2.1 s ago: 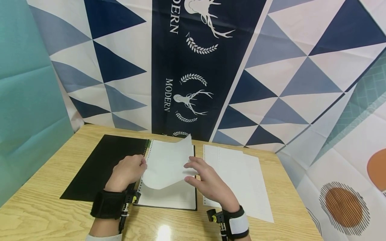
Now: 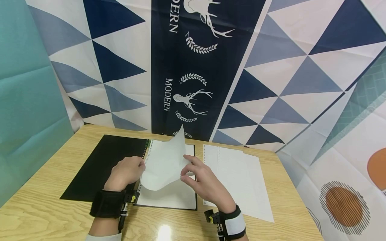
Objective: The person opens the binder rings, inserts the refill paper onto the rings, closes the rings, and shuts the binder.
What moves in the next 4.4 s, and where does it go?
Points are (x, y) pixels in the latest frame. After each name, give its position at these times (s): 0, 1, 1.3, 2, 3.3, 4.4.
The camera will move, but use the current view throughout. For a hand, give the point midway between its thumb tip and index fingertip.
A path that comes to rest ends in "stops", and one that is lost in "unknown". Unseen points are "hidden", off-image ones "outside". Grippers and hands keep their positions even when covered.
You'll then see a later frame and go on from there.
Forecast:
left hand: (150, 166) (150, 171) (149, 173) (144, 183) (144, 185) (143, 187)

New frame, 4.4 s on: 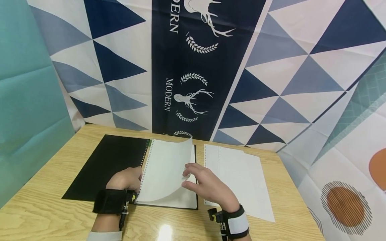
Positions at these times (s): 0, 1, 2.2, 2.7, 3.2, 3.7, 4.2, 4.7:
black ring binder: (142, 171) (155, 168) (156, 169) (157, 169) (157, 169) (157, 169) (157, 169) (162, 170)
white punched refill sheet: (166, 169) (180, 169) (184, 171) (185, 172) (185, 172) (185, 173) (202, 181) (202, 181)
white punched refill sheet: (238, 179) (238, 179) (238, 179) (238, 179) (238, 179) (238, 179) (238, 179) (255, 182)
left hand: (144, 186) (160, 181) (158, 186) (158, 188) (158, 187) (159, 185) (162, 185) (166, 190)
right hand: (189, 181) (201, 178) (204, 179) (205, 182) (204, 181) (205, 182) (222, 182) (241, 184)

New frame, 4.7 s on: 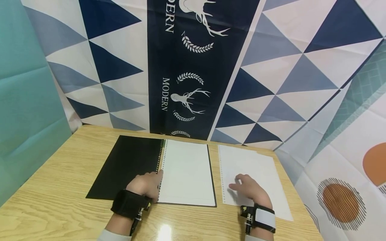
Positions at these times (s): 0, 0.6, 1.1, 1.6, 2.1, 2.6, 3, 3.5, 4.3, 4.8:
black ring binder: (160, 169) (164, 171) (169, 171) stops
white punched refill sheet: (252, 180) (259, 182) (257, 181) (257, 181) (257, 181) (256, 180) (256, 179) (269, 177) (265, 173) (234, 152)
white refill paper stack: (249, 179) (257, 181) (259, 189) stops
left hand: (164, 189) (169, 187) (174, 189) (173, 192) (197, 182) (246, 195) (255, 193) (255, 193) (248, 180) (216, 161)
right hand: (238, 182) (250, 180) (289, 197) (295, 209) (293, 211) (297, 212) (303, 204) (313, 200) (306, 189) (270, 177)

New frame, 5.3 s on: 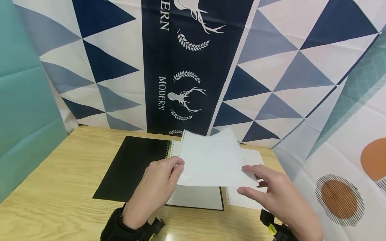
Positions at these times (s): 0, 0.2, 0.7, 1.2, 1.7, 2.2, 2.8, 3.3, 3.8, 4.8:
white punched refill sheet: (213, 160) (208, 166) (204, 166) (199, 162) (198, 161) (197, 159) (195, 157) stops
left hand: (190, 167) (187, 170) (179, 174) (177, 170) stops
right hand: (246, 179) (240, 179) (234, 181) (226, 175) (225, 173) (226, 171) (223, 167) stops

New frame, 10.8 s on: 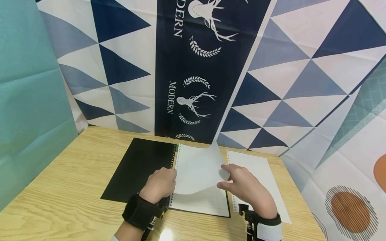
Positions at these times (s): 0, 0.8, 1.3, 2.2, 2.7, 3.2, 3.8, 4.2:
left hand: (181, 182) (179, 188) (178, 191) stops
right hand: (226, 177) (225, 180) (226, 183) (226, 186) stops

